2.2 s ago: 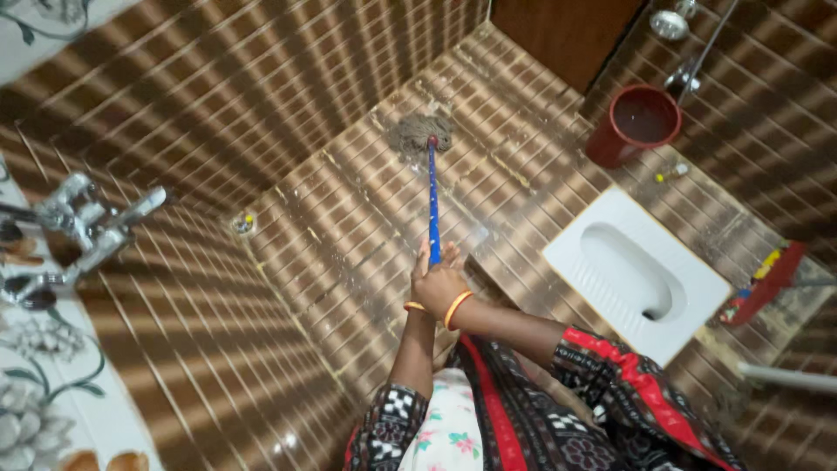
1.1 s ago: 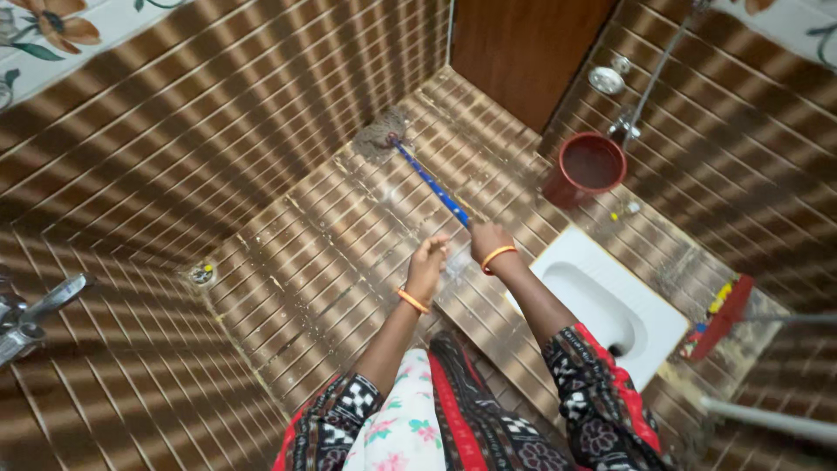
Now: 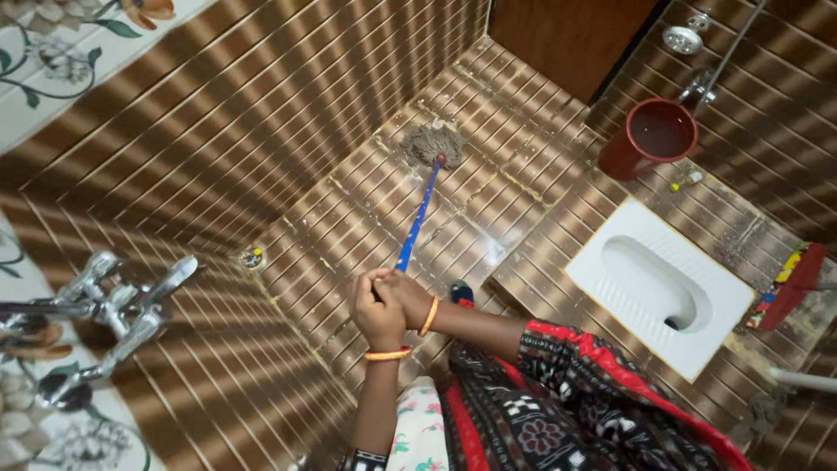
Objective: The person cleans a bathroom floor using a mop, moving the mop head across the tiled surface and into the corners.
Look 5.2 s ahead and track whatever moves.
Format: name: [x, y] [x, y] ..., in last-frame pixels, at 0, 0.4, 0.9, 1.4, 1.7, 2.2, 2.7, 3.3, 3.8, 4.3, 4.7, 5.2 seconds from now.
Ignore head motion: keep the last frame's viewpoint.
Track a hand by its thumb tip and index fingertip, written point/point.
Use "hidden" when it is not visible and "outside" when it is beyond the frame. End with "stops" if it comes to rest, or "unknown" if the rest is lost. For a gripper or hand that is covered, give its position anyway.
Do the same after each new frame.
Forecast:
blue-handled string mop: [422, 209] [441, 104] [450, 58] [449, 110] [419, 143] [382, 159] [425, 89] [500, 34] [472, 72] [440, 116] [467, 112] [411, 170]
left hand: [380, 279]/[384, 272] [416, 136]/[422, 132] [433, 88]/[432, 87] [485, 169]/[489, 160] [423, 195]/[428, 185] [308, 212]/[303, 201] [332, 121]/[332, 119] [483, 88]/[483, 80] [438, 106]/[445, 97] [383, 139]/[377, 130] [400, 155]/[415, 140] [269, 211]/[264, 225]
right hand: [376, 311]/[374, 297] [399, 181]/[401, 174] [423, 119]/[421, 116] [484, 171]/[480, 167] [428, 184]/[430, 198] [300, 263]/[295, 248] [333, 175]/[334, 163] [462, 107]/[464, 105] [422, 145]/[424, 133] [356, 186]/[359, 172] [373, 206]/[373, 191] [306, 228]/[303, 223]

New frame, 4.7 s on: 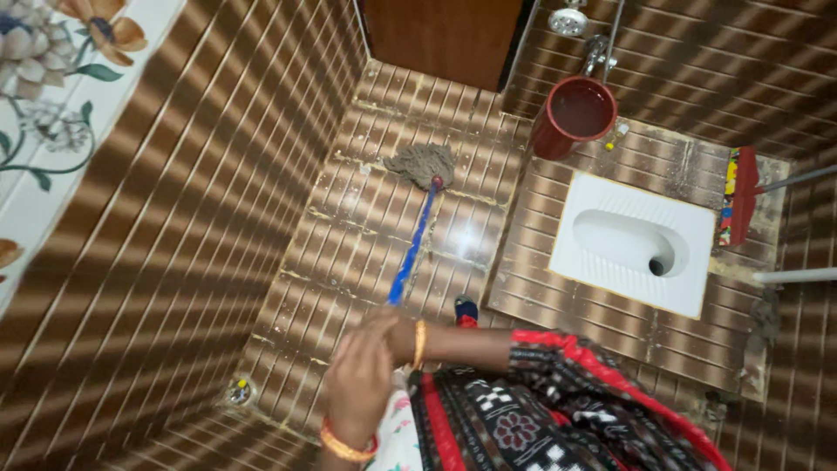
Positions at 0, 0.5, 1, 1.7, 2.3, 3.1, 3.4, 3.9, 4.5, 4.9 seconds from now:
blue-handled string mop: [418, 235] [374, 271] [436, 138] [451, 192] [451, 240] [480, 160] [462, 225] [453, 274] [513, 192] [508, 231]
left hand: [381, 344]/[388, 320] [251, 404]/[252, 419] [399, 219]/[395, 225] [443, 277]/[440, 275] [433, 339]/[430, 316] [453, 255]/[449, 231] [422, 328]/[421, 298] [385, 376]/[383, 350] [458, 298]/[453, 275] [450, 341]/[451, 317]
right hand: [364, 364]/[357, 349] [297, 392]/[292, 388] [411, 229]/[399, 214] [427, 269]/[432, 262] [418, 331]/[424, 323] [441, 245]/[446, 236] [420, 315]/[421, 306] [396, 367]/[397, 357] [464, 287]/[458, 277] [458, 326]/[454, 320]

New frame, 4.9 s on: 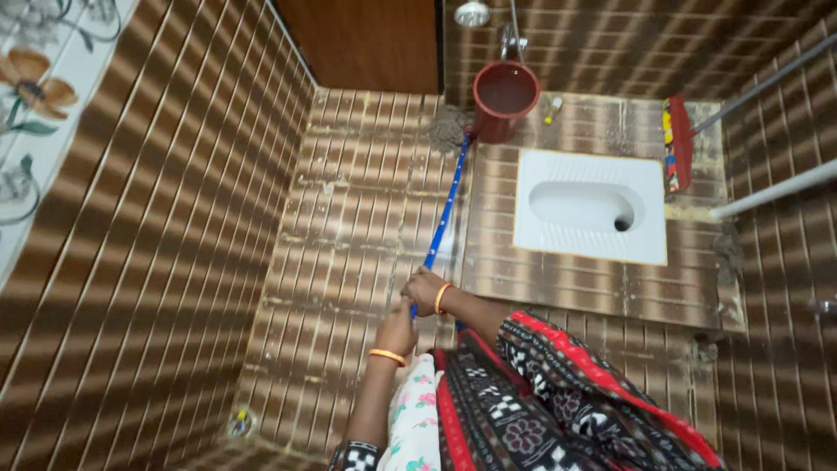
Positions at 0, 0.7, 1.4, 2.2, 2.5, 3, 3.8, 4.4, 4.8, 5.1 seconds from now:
blue-handled string mop: [447, 209] [436, 351] [481, 232] [501, 271] [552, 387] [549, 326] [481, 198] [586, 370] [600, 366] [527, 279]
left hand: [410, 322]/[408, 300] outside/[385, 466] [486, 350]/[476, 323] [503, 401]/[490, 380] outside [618, 468]/[590, 444] [512, 292]/[504, 288] outside outside [627, 376]/[621, 371]
right hand: [418, 308]/[414, 304] outside/[391, 465] [465, 331]/[469, 321] [481, 374]/[481, 369] outside [605, 458]/[584, 444] [535, 275]/[508, 255] outside [665, 467]/[653, 464] [584, 354]/[562, 355]

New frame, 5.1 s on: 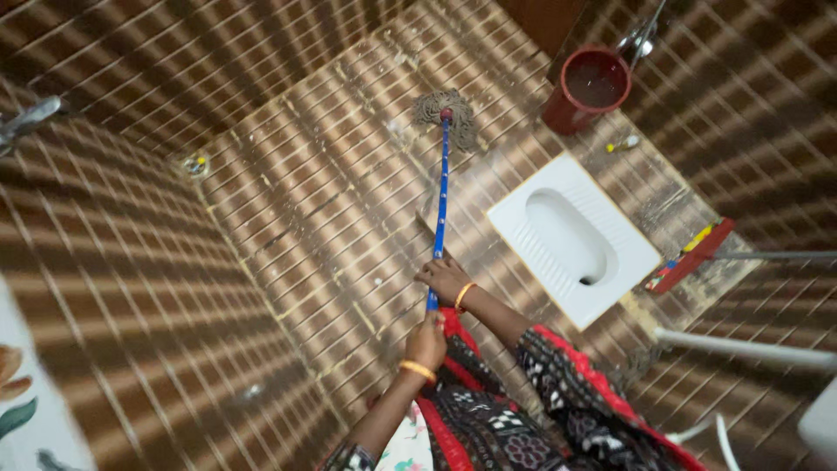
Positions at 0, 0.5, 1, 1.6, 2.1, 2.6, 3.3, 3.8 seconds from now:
blue-handled string mop: [442, 203] [433, 115] [371, 235] [405, 266] [408, 121] [383, 140] [337, 340] [369, 217]
left hand: [440, 323]/[440, 317] [409, 189]/[409, 188] [314, 326]/[311, 321] [419, 385]/[417, 376] [406, 190]/[405, 190] [362, 205]/[365, 204] outside [376, 320]/[373, 315]
right hand: [433, 293]/[417, 280] [463, 224]/[458, 193] [325, 324]/[311, 290] [397, 370]/[398, 362] [437, 237]/[435, 205] [390, 227]/[382, 192] [330, 391]/[313, 386] [370, 273]/[356, 262]

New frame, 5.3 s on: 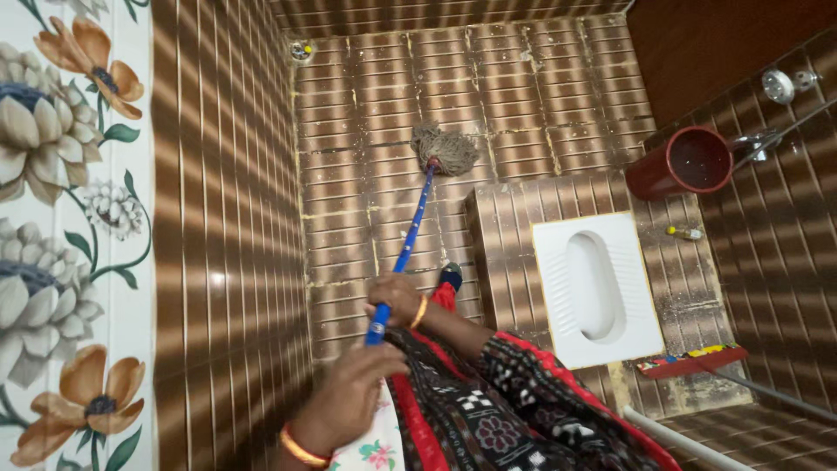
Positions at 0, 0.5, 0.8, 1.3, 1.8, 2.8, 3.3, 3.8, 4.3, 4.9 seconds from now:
blue-handled string mop: [412, 235] [461, 150] [475, 65] [462, 100] [428, 240] [428, 60] [411, 110] [386, 216] [399, 128] [401, 49]
left hand: [375, 378]/[398, 365] [473, 268]/[473, 269] [487, 150]/[492, 149] [434, 173]/[442, 182] [467, 375]/[481, 380] [453, 146]/[454, 148] [399, 195]/[403, 203] [402, 331]/[408, 338] [435, 235]/[437, 239] [423, 107]/[426, 114]
right hand: [364, 309]/[377, 308] [454, 221]/[450, 203] [483, 191]/[489, 170] [440, 185]/[450, 149] [406, 278]/[411, 281] [433, 149]/[427, 133] [379, 201]/[373, 190] [372, 313]/[370, 305] [402, 228]/[402, 220] [431, 142]/[430, 112]

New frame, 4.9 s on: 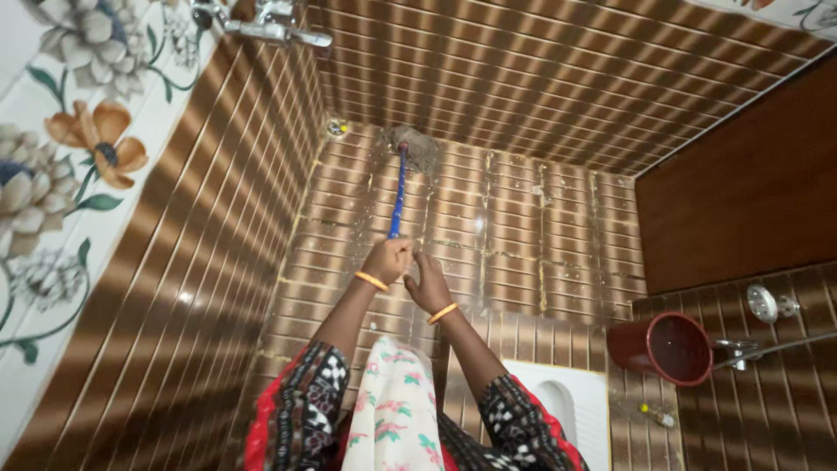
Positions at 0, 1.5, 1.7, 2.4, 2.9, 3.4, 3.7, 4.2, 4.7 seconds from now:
blue-handled string mop: [399, 194] [355, 255] [366, 219] [308, 333] [242, 450] [299, 296] [324, 218] [277, 321] outside
left hand: [405, 249]/[407, 256] [382, 345]/[381, 350] [403, 292]/[403, 295] [250, 452]/[261, 457] outside [262, 434]/[267, 446] [315, 308]/[318, 315] [210, 443]/[222, 448] outside
right hand: [406, 279]/[413, 251] [364, 322]/[361, 309] [381, 297]/[378, 281] [248, 439]/[242, 418] outside [276, 429]/[274, 401] [310, 310]/[311, 300] [226, 425]/[215, 406] outside

